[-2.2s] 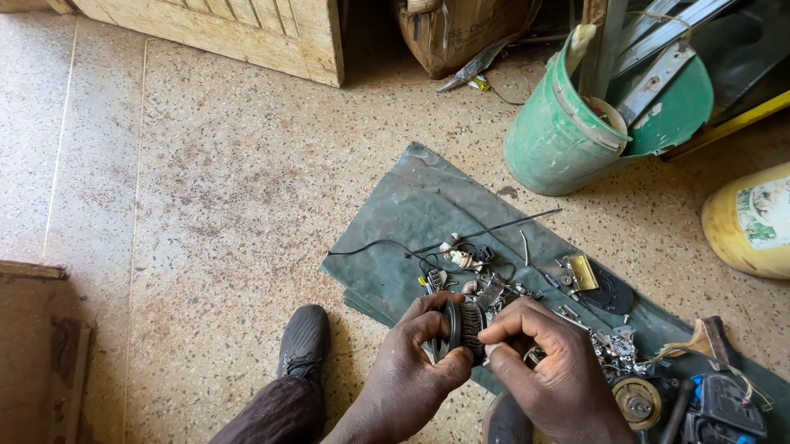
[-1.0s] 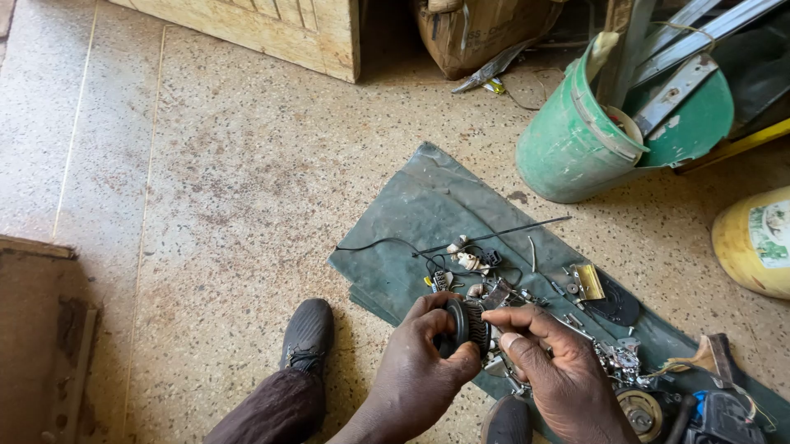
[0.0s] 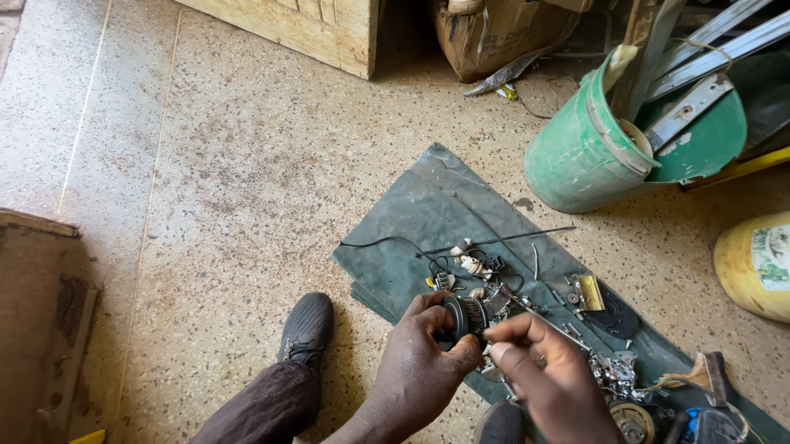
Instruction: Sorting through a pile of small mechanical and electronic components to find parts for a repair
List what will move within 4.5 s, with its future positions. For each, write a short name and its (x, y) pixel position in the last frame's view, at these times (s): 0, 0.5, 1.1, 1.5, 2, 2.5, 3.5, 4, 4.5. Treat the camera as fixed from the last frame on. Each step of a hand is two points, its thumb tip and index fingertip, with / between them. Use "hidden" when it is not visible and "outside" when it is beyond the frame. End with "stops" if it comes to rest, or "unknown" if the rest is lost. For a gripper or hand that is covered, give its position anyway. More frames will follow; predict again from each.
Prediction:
black oval pleated air filter: (464, 318) (448, 305) (463, 306) (467, 306) (467, 307) (475, 322) (479, 330) (473, 330) (475, 339)
left hand: (469, 343)/(456, 352) (459, 322)/(440, 338) (480, 326)/(458, 332) (491, 335)/(466, 331) (486, 330)/(460, 337) (480, 348)/(483, 339) (476, 360)/(479, 352) (474, 354)/(473, 352) (477, 361)/(478, 358)
right hand: (500, 350)/(490, 340) (493, 360)/(455, 327) (479, 401)/(475, 348) (481, 416)/(471, 342) (520, 371)/(512, 340) (529, 339)/(512, 326) (508, 347)/(500, 340) (516, 342)/(490, 317) (506, 348)/(493, 334)

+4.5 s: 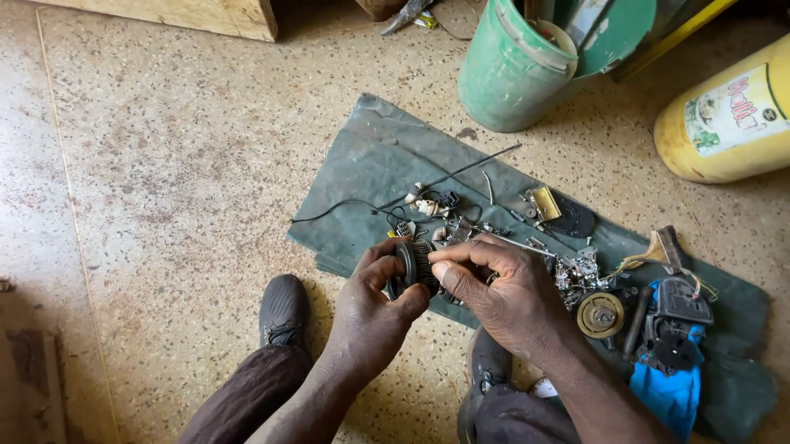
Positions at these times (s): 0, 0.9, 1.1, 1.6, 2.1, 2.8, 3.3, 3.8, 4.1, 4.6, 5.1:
black oval pleated air filter: (413, 270) (414, 262) (419, 260) (406, 271) (401, 261) (430, 265) (437, 267) (437, 266) (428, 275) (420, 281) (419, 276)
left hand: (422, 291)/(424, 288) (426, 275)/(413, 278) (431, 276)/(410, 279) (403, 249)/(396, 268) (399, 244)/(383, 242) (439, 280)/(404, 226) (406, 254)/(410, 237) (410, 260)/(409, 254) (408, 258)/(413, 245) (418, 267)/(408, 254) (418, 270)/(413, 249)
right hand: (440, 269)/(429, 261) (461, 266)/(454, 254) (458, 263)/(452, 247) (425, 279)/(429, 242) (423, 277)/(416, 258) (448, 263)/(449, 257) (470, 246)/(463, 251) (460, 250)/(458, 255) (437, 269)/(444, 268) (461, 249)/(454, 255) (433, 283)/(446, 276)

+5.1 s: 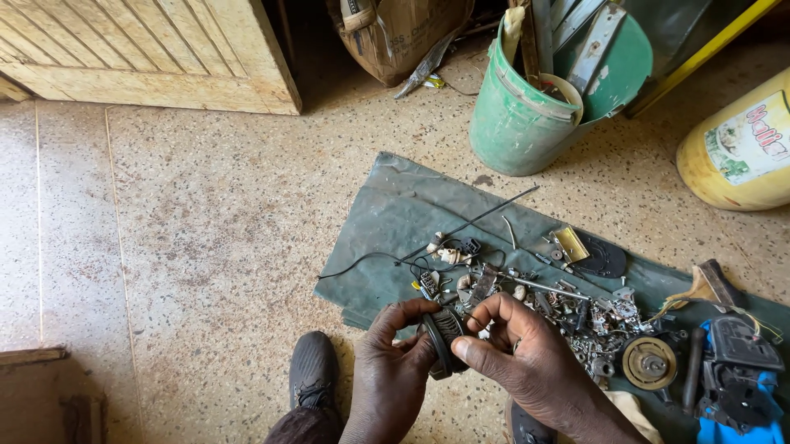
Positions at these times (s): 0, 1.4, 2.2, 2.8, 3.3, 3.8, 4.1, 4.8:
black oval pleated air filter: (444, 340) (443, 343) (446, 341) (446, 339) (452, 336) (458, 329) (455, 341) (443, 314)
left hand: (443, 333)/(437, 312) (429, 342)/(441, 313) (431, 346)/(437, 311) (430, 342)/(437, 304) (450, 335)/(441, 309) (444, 339)/(439, 310) (446, 323)/(437, 305) (446, 330)/(428, 291)
right hand: (459, 347)/(472, 339) (484, 342)/(480, 339) (477, 347)/(474, 328) (490, 341)/(489, 339) (467, 348)/(472, 323) (468, 336)/(471, 311) (464, 339)/(464, 319) (464, 344)/(468, 322)

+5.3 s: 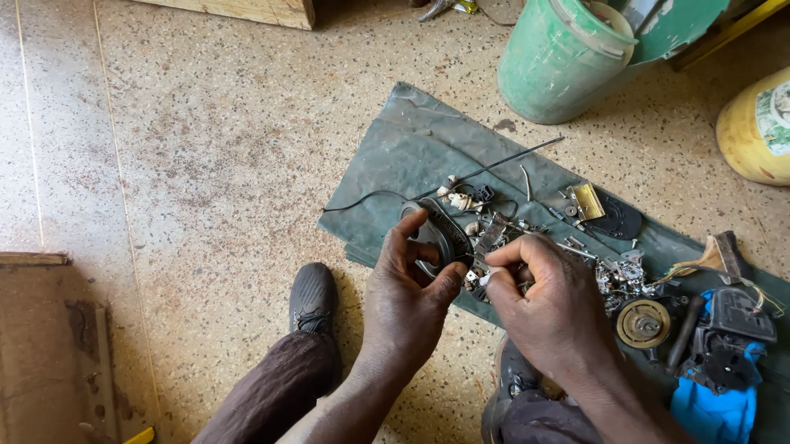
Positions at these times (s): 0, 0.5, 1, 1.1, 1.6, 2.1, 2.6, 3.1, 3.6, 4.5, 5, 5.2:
black oval pleated air filter: (439, 238) (438, 233) (463, 239) (454, 251) (447, 244) (465, 246) (429, 247) (437, 252) (436, 245) (448, 244) (431, 234) (436, 232)
left hand: (461, 268)/(430, 215) (457, 270)/(423, 208) (467, 268)/(451, 231) (451, 250)/(448, 244) (442, 261)/(442, 231) (459, 289)/(459, 255) (408, 225)/(430, 253) (409, 223)/(423, 270) (401, 223)/(421, 234) (401, 258)/(405, 245) (432, 271)/(427, 246) (435, 246)/(435, 249)
right hand: (502, 275)/(493, 265) (497, 275)/(491, 265) (478, 263)/(479, 237) (470, 274)/(471, 243) (481, 266)/(477, 238) (475, 275)/(485, 211) (463, 263)/(462, 235) (463, 266)/(455, 252) (460, 289)/(475, 218) (469, 269)/(449, 275) (473, 277)/(460, 261) (475, 275)/(468, 264)

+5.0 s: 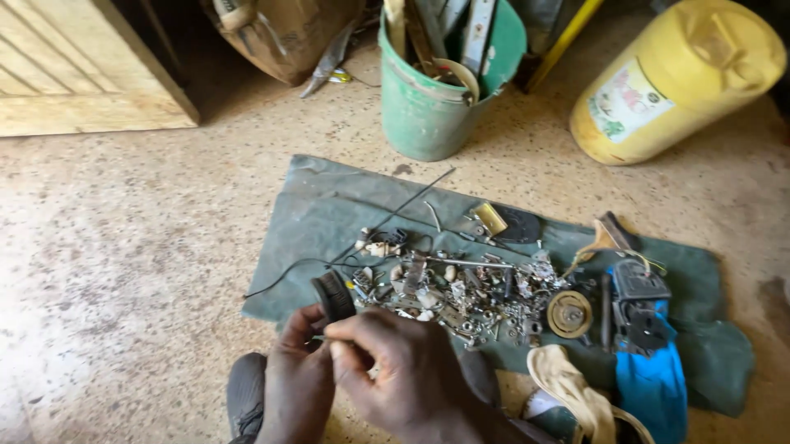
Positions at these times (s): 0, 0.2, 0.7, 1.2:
black oval pleated air filter: (334, 300) (331, 299) (336, 314) (346, 320)
left hand: (343, 335)/(333, 312) (332, 314)/(336, 315) (301, 296)/(342, 326) (299, 297)/(338, 343)
right hand: (343, 345)/(328, 334) (349, 341)/(341, 332) (356, 315)/(355, 287) (341, 347)/(348, 282)

